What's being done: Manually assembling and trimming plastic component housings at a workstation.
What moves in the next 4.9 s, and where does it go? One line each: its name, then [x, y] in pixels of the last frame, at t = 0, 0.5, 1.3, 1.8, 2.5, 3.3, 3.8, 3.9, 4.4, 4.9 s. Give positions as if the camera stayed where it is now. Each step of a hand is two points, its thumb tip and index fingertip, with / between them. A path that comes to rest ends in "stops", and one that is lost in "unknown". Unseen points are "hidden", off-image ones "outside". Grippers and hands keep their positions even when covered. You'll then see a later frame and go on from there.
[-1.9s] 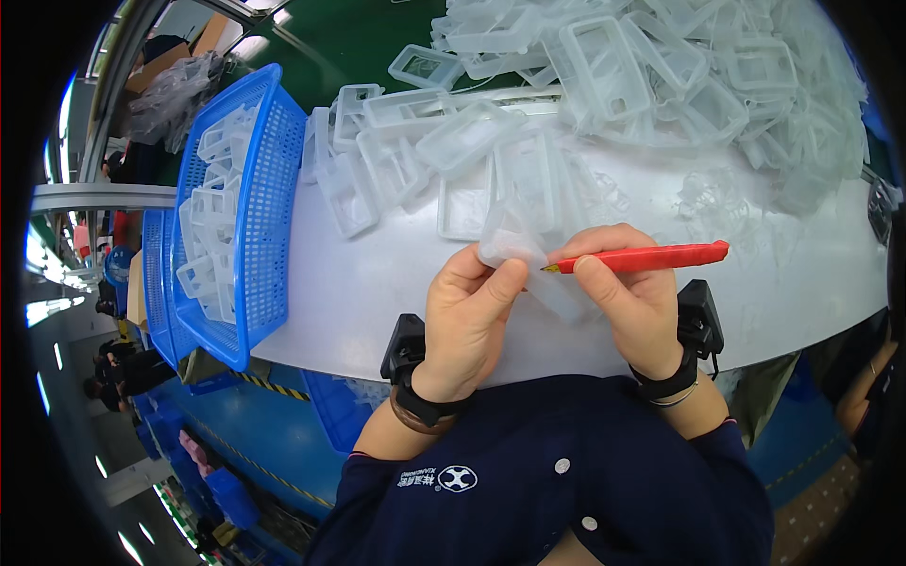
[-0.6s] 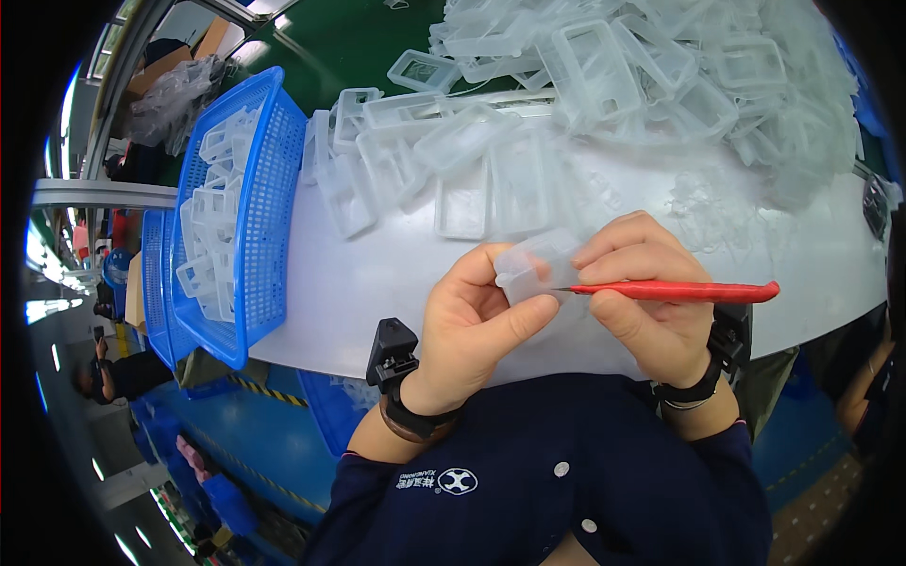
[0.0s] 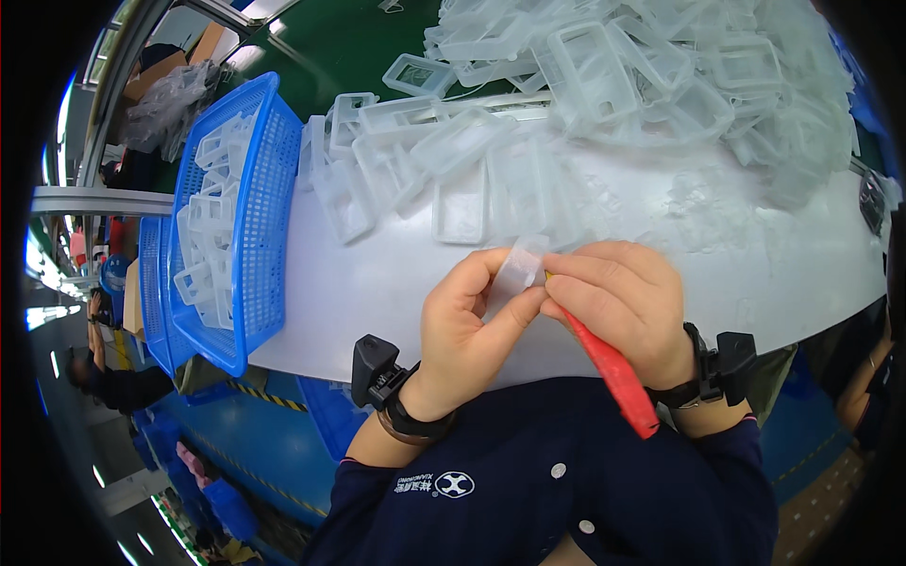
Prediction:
red craft knife: [606, 359] [739, 256] [654, 335] [719, 236] [617, 384] [627, 291] [650, 281] [641, 274] [619, 264] [694, 271]
translucent plastic housing: [520, 277] [554, 330] [559, 332] [548, 310] [506, 309] hidden hidden hidden hidden hidden
translucent plastic housing: [460, 141] [460, 141] [460, 141] [460, 141] [460, 141] [460, 141] [470, 181] [488, 216] [511, 250] [503, 278]
left hand: [541, 299]/[534, 264] [555, 309]/[562, 274] [556, 320]/[556, 294] [526, 311]/[538, 274] [439, 309]/[444, 286] [282, 211]/[283, 193] [454, 212]/[457, 184] [463, 241]/[457, 209] [490, 299]/[485, 271] [472, 305]/[456, 280]
right hand: [554, 311]/[565, 284] [694, 236]/[698, 227] [574, 321]/[580, 299] [671, 233]/[672, 224] [548, 372]/[551, 349] [579, 310]/[569, 303] [583, 293]/[576, 280] [569, 287]/[561, 270] [557, 282]/[544, 266] [649, 277]/[633, 266]

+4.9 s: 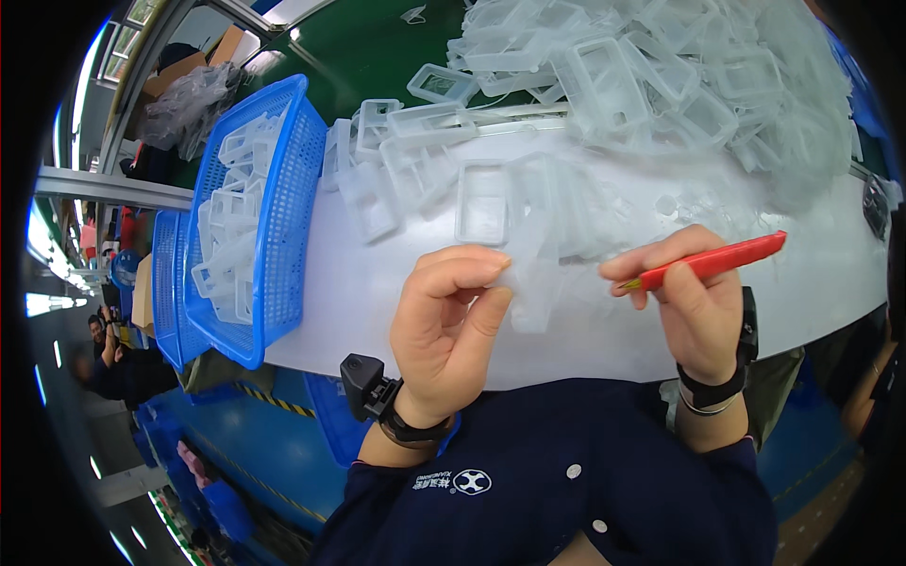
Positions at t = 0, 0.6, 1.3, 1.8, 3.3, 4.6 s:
red craft knife: [704, 263] [650, 262] [757, 233] [729, 301] [661, 317] [674, 296]
translucent plastic housing: [531, 269] [564, 259] [537, 265] [541, 244] [550, 293] [571, 277]
left hand: [500, 296]/[488, 269] [527, 305]/[525, 292] [478, 294]/[465, 267] [498, 263]/[496, 227] [547, 315]/[535, 253] unknown
right hand: [664, 270]/[649, 260] [622, 266]/[595, 272] [729, 215]/[734, 212] [676, 301]/[670, 289] [579, 315]/[589, 294] [618, 307]/[611, 297]

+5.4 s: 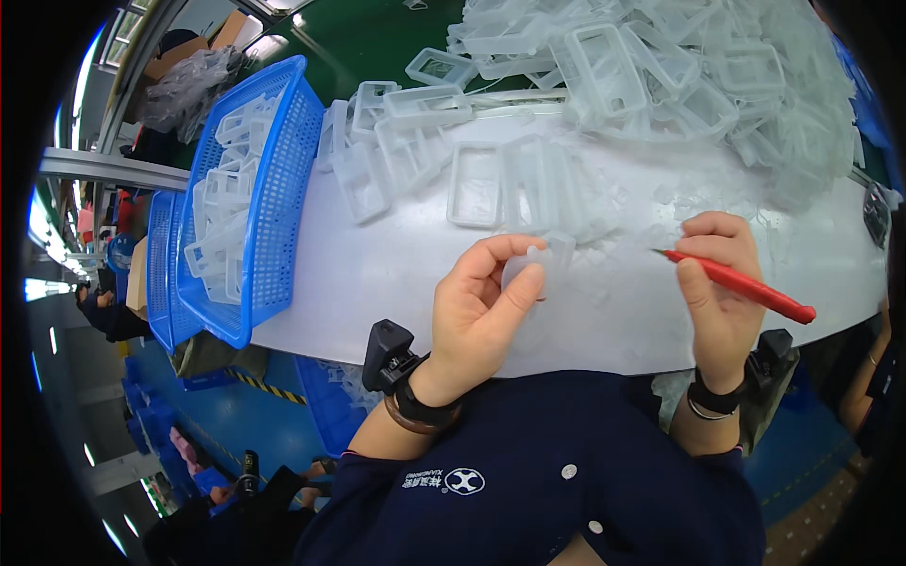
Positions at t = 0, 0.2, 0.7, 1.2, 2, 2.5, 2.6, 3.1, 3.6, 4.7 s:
red craft knife: [738, 283] [670, 287] [648, 337] [741, 246] [642, 350] [639, 234] [626, 227] [636, 237] [630, 251] [646, 298]
translucent plastic housing: [537, 272] [550, 299] [551, 301] [549, 297] [530, 276] [170, 234] hidden hidden hidden hidden
translucent plastic housing: [362, 183] [362, 183] [362, 183] [362, 183] [362, 183] [362, 183] [362, 183] [371, 193] [489, 231] [526, 236]
left hand: [534, 275]/[536, 241] [550, 294]/[559, 262] [549, 301]/[558, 274] [544, 291]/[558, 268] [458, 288]/[456, 272] [178, 262]/[158, 253] [179, 258]/[165, 243] [351, 177]/[338, 163] [466, 250]/[456, 222] [531, 281]/[530, 239]
right hand: [680, 262]/[685, 248] [599, 290]/[600, 274] [569, 305]/[582, 278] [669, 215]/[679, 203] [585, 320]/[588, 301] [593, 248]/[589, 246] [582, 241]/[577, 238] [590, 252]/[584, 246] [557, 264]/[556, 257] [574, 272]/[571, 259]

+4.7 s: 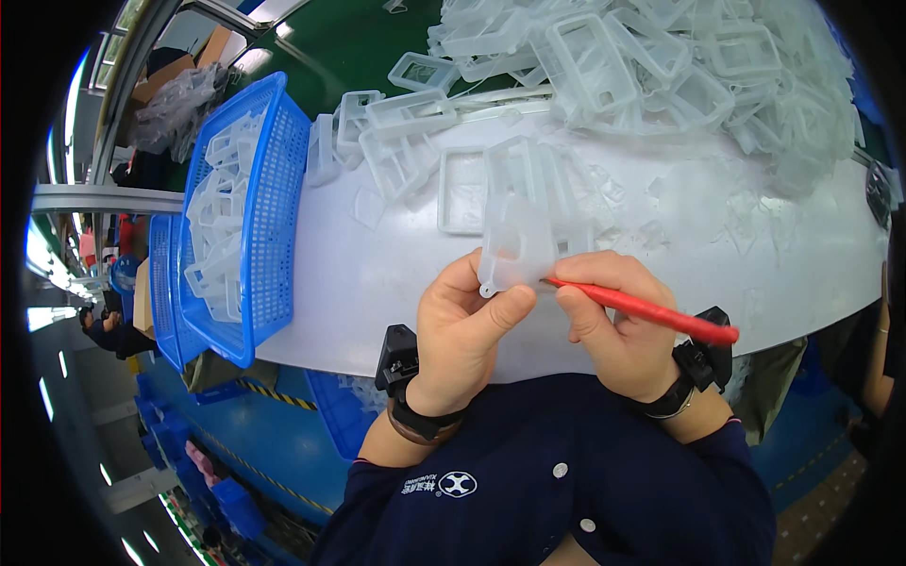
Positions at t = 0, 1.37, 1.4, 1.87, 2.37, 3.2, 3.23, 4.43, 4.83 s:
red craft knife: [643, 308] [668, 302] [664, 312] [739, 219] [669, 297] [643, 344] [645, 343] [764, 192] [719, 193]
translucent plastic housing: [517, 248] [539, 283] [539, 282] [553, 303] [569, 328] [562, 304] [560, 304] [422, 253] [224, 279]
left hand: [523, 295]/[521, 251] [541, 314]/[546, 280] [543, 313]/[546, 280] [547, 320]/[553, 276] [557, 325]/[567, 290] [548, 331]/[544, 296] [548, 331]/[544, 298] [400, 319]/[392, 307] [253, 325]/[240, 314]
right hand: [567, 284]/[564, 270] [581, 307]/[585, 288] [577, 309]/[583, 289] [703, 200]/[711, 190] [601, 304]/[597, 288] [578, 364]/[583, 349] [578, 363]/[582, 349] [742, 184]/[746, 179] [684, 182]/[678, 170]

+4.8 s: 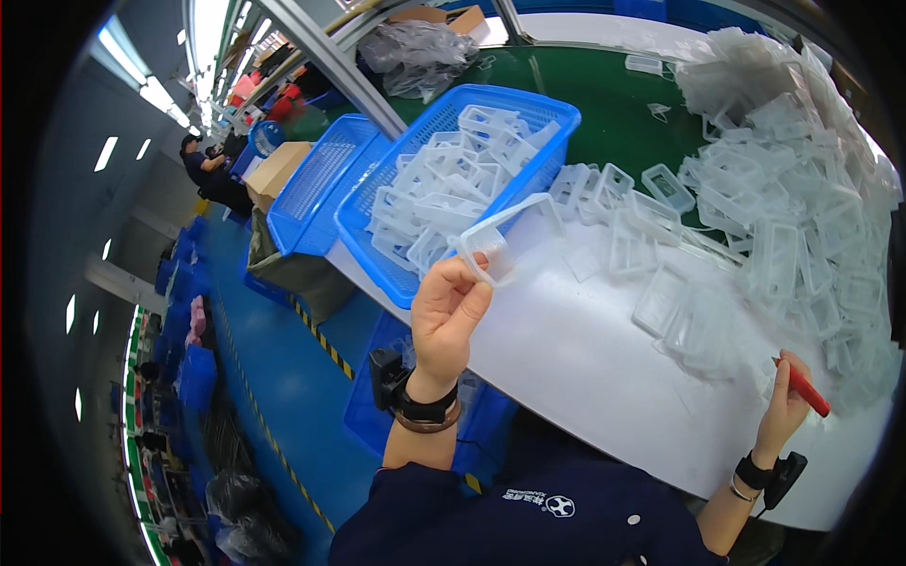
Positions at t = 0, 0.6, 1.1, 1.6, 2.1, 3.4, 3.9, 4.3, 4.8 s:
red craft knife: [803, 386] [788, 385] [788, 395] [759, 389] [747, 427] [773, 427] [754, 432] [737, 451] [811, 436]
translucent plastic housing: [631, 243] [631, 243] [637, 255] [702, 360] [695, 378] [705, 376] [698, 367] [694, 371] [665, 356]
translucent plastic housing: [653, 216] [653, 216] [663, 227] [667, 241] stops
left hand: [489, 286]/[487, 270] [544, 235]/[549, 219] [620, 247]/[628, 223] [680, 388]/[703, 354] [662, 379]/[678, 347] [691, 395]/[703, 374] [693, 399]/[703, 378] [683, 387]/[694, 368] [659, 367]/[670, 341]
right hand: [787, 369]/[787, 359] [767, 366]/[767, 361] [767, 376]/[767, 371] [730, 387]/[725, 376] [742, 382]/[757, 374] [749, 407]/[749, 397] [716, 414]/[723, 400] [732, 399]/[742, 392] [793, 408]/[797, 405]

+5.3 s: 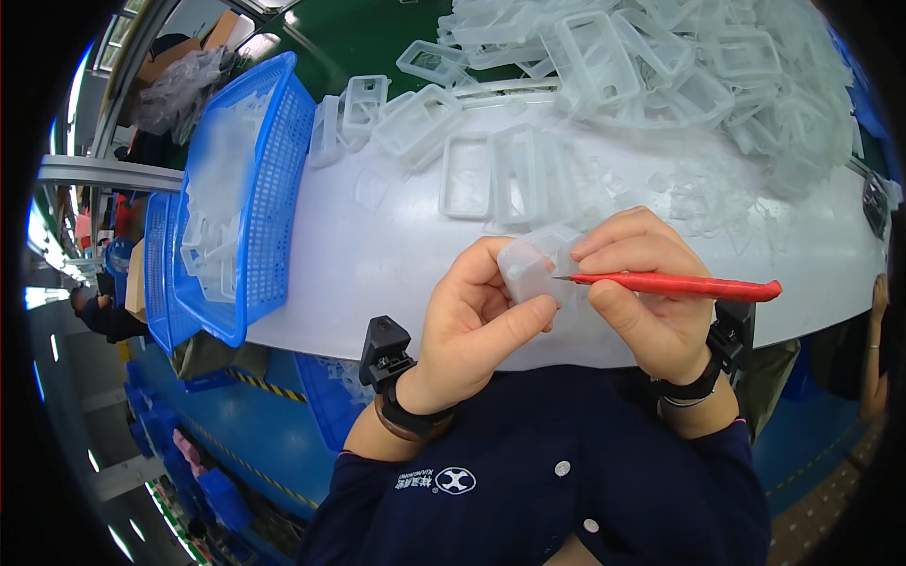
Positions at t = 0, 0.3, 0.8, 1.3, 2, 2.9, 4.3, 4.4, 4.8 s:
red craft knife: [674, 284] [660, 300] [769, 208] [668, 288] [620, 370] [669, 353] [642, 241] [638, 239] [629, 226]
translucent plastic housing: [539, 266] [535, 277] [558, 286] [567, 309] [556, 303] [606, 224] [198, 197] hidden hidden
translucent plastic housing: [416, 120] [416, 120] [416, 120] [416, 120] [416, 120] [416, 120] [416, 120] [416, 120] [441, 159]
left hand: [543, 305]/[540, 261] [548, 307]/[546, 262] [552, 310]/[557, 262] [561, 307]/[573, 285] [558, 300]/[558, 286] [532, 300]/[522, 257] [244, 189]/[230, 173] [303, 162]/[286, 141] [423, 169]/[413, 141]
right hand: [586, 293]/[588, 271] [571, 298]/[578, 274] [721, 180]/[730, 171] [596, 293]/[597, 277] [564, 323]/[577, 297] [602, 330]/[613, 313] [590, 254]/[584, 248] [589, 253]/[583, 247] [570, 243]/[562, 234]

